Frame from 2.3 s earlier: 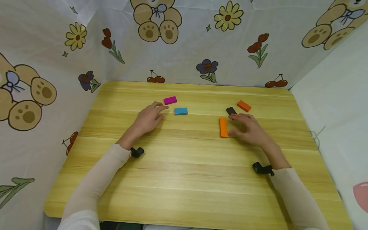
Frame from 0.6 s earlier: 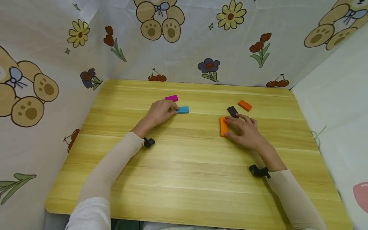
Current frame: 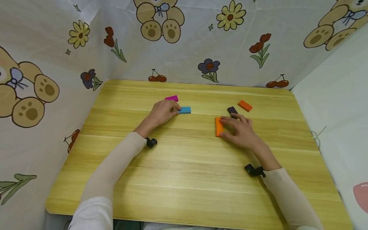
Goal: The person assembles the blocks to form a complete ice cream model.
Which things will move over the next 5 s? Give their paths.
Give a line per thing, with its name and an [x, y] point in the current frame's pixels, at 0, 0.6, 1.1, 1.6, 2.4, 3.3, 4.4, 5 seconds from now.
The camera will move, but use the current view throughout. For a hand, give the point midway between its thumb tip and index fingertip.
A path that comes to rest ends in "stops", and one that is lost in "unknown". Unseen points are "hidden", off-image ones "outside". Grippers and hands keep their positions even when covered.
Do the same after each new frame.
long orange block: [219, 127] [215, 126] [211, 126] [207, 127] [201, 126] stops
blue block: [185, 110] [189, 110] [192, 109] [196, 109] [200, 109] [200, 109] [200, 110] [201, 112]
left hand: [182, 111] [186, 110] [189, 109] [194, 109] [198, 109] [198, 109] [198, 109] [199, 113]
right hand: [223, 127] [218, 127] [214, 126] [211, 127] [204, 127] [208, 115] [207, 108] [207, 112]

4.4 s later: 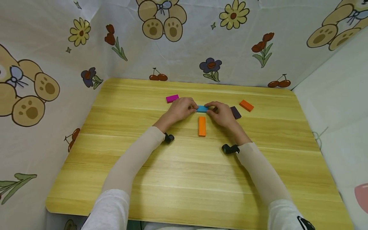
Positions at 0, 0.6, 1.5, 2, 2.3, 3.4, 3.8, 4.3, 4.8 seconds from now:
dark purple block: [235, 112] [235, 112] [235, 112] [235, 112] [235, 112] [235, 112] [233, 111] [229, 109] [224, 108]
left hand: [200, 109] [200, 112] [202, 118] [203, 122] stops
right hand: [209, 108] [209, 112] [209, 115] [209, 115] [213, 112] [241, 113] [239, 111] [236, 109] [231, 107]

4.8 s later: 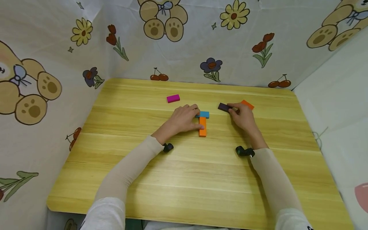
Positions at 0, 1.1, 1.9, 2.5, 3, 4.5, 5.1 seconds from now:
dark purple block: [225, 108] [217, 105] [206, 104] [203, 103] [202, 106] [203, 109] [203, 109]
right hand: [231, 107] [224, 103] [213, 102] [209, 102] [209, 104] [212, 107] [252, 104]

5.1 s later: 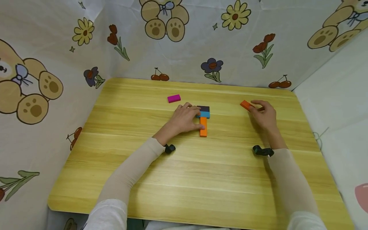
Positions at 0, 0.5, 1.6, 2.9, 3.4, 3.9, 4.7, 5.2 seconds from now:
short orange block: [247, 105] [247, 106] [244, 104] [231, 102] [227, 101] [221, 101] [211, 100] [206, 100]
right hand: [253, 104] [254, 106] [251, 103] [238, 100] [234, 100] [228, 99] [218, 98] [212, 98]

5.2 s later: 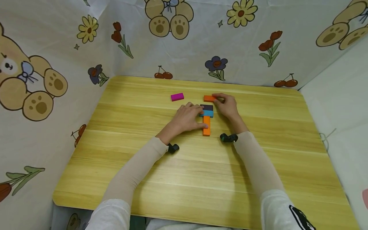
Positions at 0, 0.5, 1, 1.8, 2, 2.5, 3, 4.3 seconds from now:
left hand: [208, 120] [209, 120] [208, 120] [208, 120] [208, 120] [208, 120] [205, 118] [177, 96]
right hand: [216, 97] [214, 97] [214, 98] [213, 101] [212, 103] [209, 111] stops

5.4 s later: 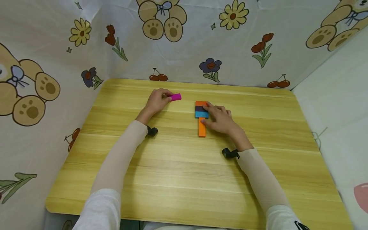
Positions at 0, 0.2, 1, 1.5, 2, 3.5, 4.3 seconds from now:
magenta block: [175, 97] [176, 96] [183, 95] [187, 94] [191, 94] [202, 96] [202, 98]
left hand: [174, 96] [175, 96] [181, 93] [187, 92] [191, 92] [202, 93] [202, 96]

